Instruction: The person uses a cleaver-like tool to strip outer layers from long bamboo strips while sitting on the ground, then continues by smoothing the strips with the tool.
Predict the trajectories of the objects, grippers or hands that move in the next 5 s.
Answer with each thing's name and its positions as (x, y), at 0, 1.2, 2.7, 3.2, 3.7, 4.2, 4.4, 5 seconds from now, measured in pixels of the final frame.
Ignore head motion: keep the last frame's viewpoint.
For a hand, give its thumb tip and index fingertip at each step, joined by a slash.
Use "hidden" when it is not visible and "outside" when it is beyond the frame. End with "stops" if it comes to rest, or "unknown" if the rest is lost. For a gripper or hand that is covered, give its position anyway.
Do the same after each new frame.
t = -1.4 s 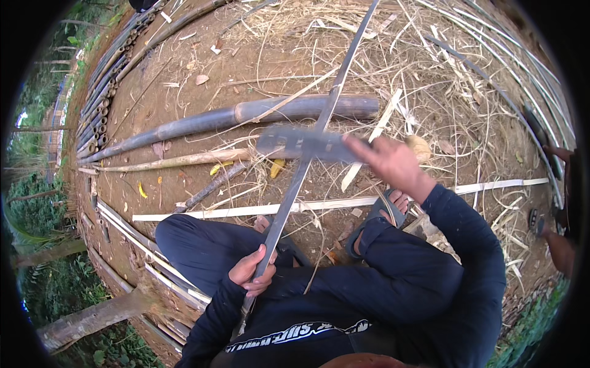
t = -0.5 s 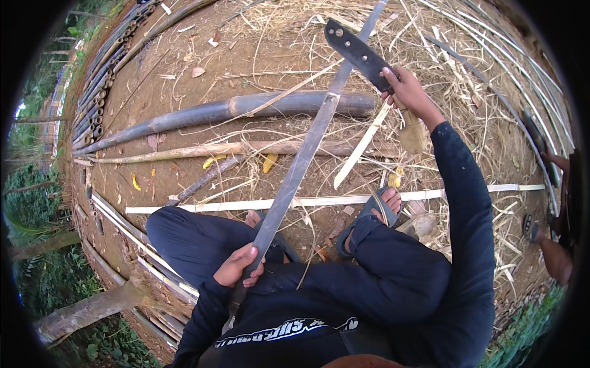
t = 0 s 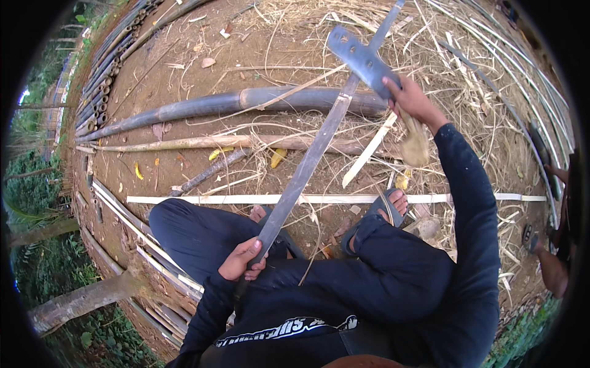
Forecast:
cleaver with perforated blade and wooden handle: (376, 74) (351, 110) (369, 144) (371, 131) (375, 124) (321, 167) (312, 180) (325, 207)
long bamboo strip, dark on one side and pale on the other: (321, 141) (322, 142) (337, 82) (326, 129) (315, 144) (317, 128) (313, 134) (321, 159)
left hand: (260, 243)/(266, 257) (260, 241)/(266, 258) (318, 102)/(322, 122) (279, 257)/(260, 241) (255, 258)/(261, 254) (273, 238)/(262, 231) (276, 236)/(259, 238) (287, 235)/(290, 250)
right hand: (383, 84)/(383, 88) (364, 111)/(367, 118) (367, 151)/(368, 155) (372, 136)/(373, 145) (378, 136)/(377, 143) (354, 191)/(334, 168) (348, 200)/(322, 184) (360, 211)/(360, 201)

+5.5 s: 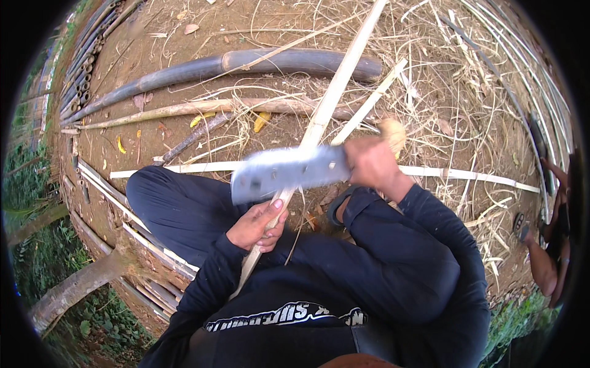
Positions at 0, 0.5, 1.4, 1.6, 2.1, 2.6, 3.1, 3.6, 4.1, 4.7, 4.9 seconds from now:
cleaver with perforated blade and wooden handle: (318, 167) (307, 170) (351, 91) (329, 149) (353, 80) (337, 107) (403, 49) (406, 31) (408, 99) (410, 114) (410, 114)
long bamboo strip, dark on one side and pale on the other: (317, 127) (322, 124) (323, 130) (336, 118) (315, 116) (309, 129) (308, 113) (304, 110) (272, 76) (322, 59) (322, 80)
left hand: (280, 201)/(281, 221) (288, 190)/(288, 211) (299, 175)/(299, 194) (298, 176)/(298, 198) (276, 197)/(275, 217) (265, 218)/(265, 237) (240, 247)/(240, 262) (220, 280)/(225, 289) (192, 239)/(198, 252) (242, 236)/(250, 241) (255, 240)/(256, 247)
right hand: (352, 161)/(353, 154) (340, 169)/(341, 159) (374, 123)/(379, 119) (365, 133)/(369, 130) (382, 103)/(386, 101) (367, 107)/(370, 105) (416, 67)/(422, 72) (413, 49)/(420, 56) (390, 111)/(400, 123) outside (320, 45)/(358, 40)

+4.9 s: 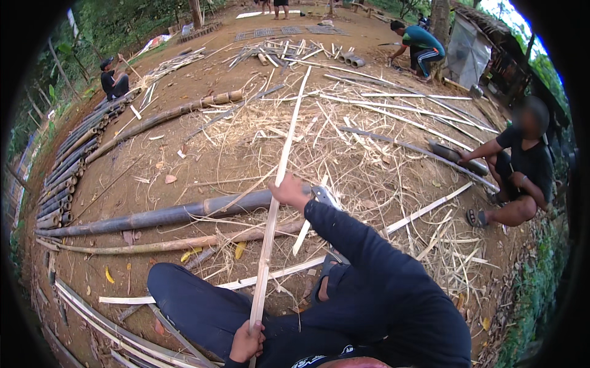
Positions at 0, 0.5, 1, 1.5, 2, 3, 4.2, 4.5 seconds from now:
cleaver with perforated blade and wooden handle: (327, 198) (327, 198) (327, 198) (327, 198) (327, 198) hidden (337, 212) (333, 214)
long bamboo strip, dark on one side and pale on the other: (276, 202) (261, 191) (257, 157) (257, 154) (282, 162) (278, 190) (281, 194) (285, 203)
left hand: (260, 322)/(262, 331) (240, 343)/(240, 346) (210, 315)/(200, 303) (220, 314)/(198, 307) (238, 312)/(243, 324) (249, 339)/(253, 347) (271, 282)/(265, 290) (272, 274)/(274, 285)
right hand: (268, 184)/(288, 174) (250, 199)/(252, 201) (254, 138)/(252, 144) (255, 135)/(252, 141) (281, 134)/(280, 138) (287, 142)/(283, 147) (339, 230)/(349, 228) (345, 240)/(350, 226)

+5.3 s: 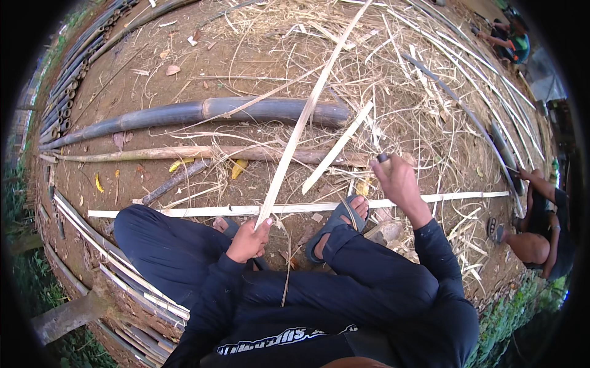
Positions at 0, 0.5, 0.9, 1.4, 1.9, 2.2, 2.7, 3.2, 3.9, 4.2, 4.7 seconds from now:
cleaver with perforated blade and wooden handle: (380, 152) (270, 211) (278, 196) (283, 191) (292, 162) (320, 110) (291, 157) (308, 155) (323, 141) (298, 158) (293, 169)
long bamboo strip, dark on one side and pale on the other: (301, 124) (299, 119) (293, 122) (289, 131) (289, 136) (295, 136) (292, 130) (308, 136) (318, 122) (328, 79) (335, 71)
left hand: (267, 219)/(266, 233) (264, 228)/(261, 241) (258, 236)/(254, 250) (256, 235)/(249, 246) (260, 242)/(256, 251) (259, 255)/(253, 264) (246, 269)/(243, 281) (250, 274)/(244, 291) (242, 282)/(233, 299) (240, 270)/(236, 284) (233, 279)/(227, 291)
right hand: (373, 164)/(387, 169) (302, 218)/(314, 195) (316, 188)/(332, 173) (319, 199)/(331, 181) (335, 166)/(347, 156) (348, 129)/(360, 125) (330, 151)/(341, 143) (336, 164)/(346, 153) (344, 150)/(355, 142) (326, 166)/(338, 153) (325, 171)/(336, 160)

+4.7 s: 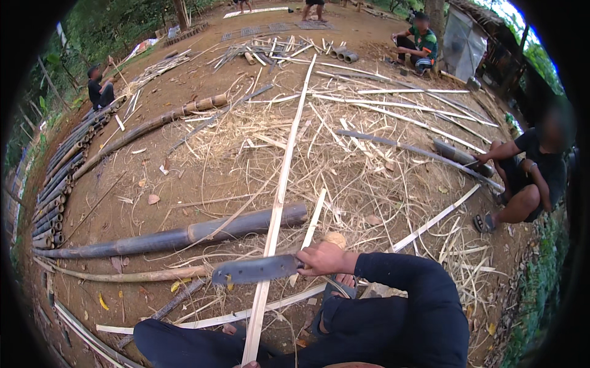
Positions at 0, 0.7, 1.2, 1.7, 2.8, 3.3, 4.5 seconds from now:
cleaver with perforated blade and wooden handle: (277, 267) (302, 205) (308, 235) (307, 195) (282, 221) (324, 174) (295, 279)
long bamboo strip, dark on one side and pale on the other: (283, 179) (284, 189) (271, 224) (281, 243) (267, 250) (261, 250) (286, 234)
left hand: (254, 365)/outside outside outside outside outside outside (274, 342)/(269, 351)
right hand: (303, 260)/(310, 248) (320, 218)/(326, 211) (321, 252)/(329, 247) (323, 215)/(335, 212) (304, 213)/(312, 206) (328, 183)/(338, 197) (321, 279)/(323, 266)

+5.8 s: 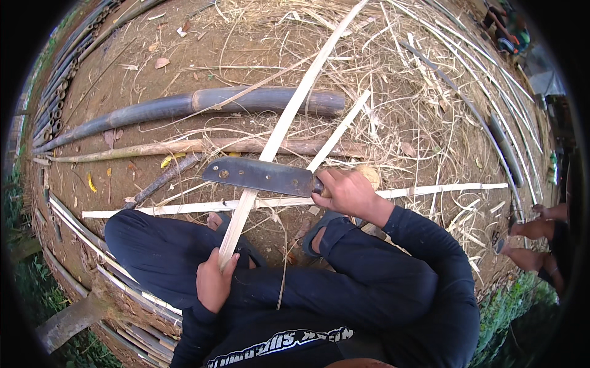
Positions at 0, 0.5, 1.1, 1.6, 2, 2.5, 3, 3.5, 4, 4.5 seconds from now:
cleaver with perforated blade and wooden handle: (284, 179) (252, 202) (343, 59) (289, 142) (323, 121) (328, 113) (270, 201) (311, 118) (361, 76) (365, 64)
long bamboo strip, dark on one side and pale on the other: (281, 129) (261, 132) (266, 133) (317, 112) (307, 149) (305, 146) (298, 105) (290, 120) (285, 125) (279, 131)
left hand: (237, 257)/(224, 261) (216, 253)/(206, 262) (215, 260)/(204, 267) (246, 273)/(250, 278) (248, 265)/(264, 275) (257, 210)/(272, 241) (250, 221)/(233, 223) (239, 242)/(226, 248) (220, 279)/(209, 285) (207, 306)/(199, 309)
right hand: (314, 193)/(327, 179) (290, 199)/(306, 183) (355, 75)/(369, 82) (306, 167)/(321, 159) (303, 158)/(310, 157) (308, 152)/(312, 152) (311, 201)/(320, 184) (347, 141)/(356, 135) (369, 108)/(377, 108) (372, 97)/(380, 97)

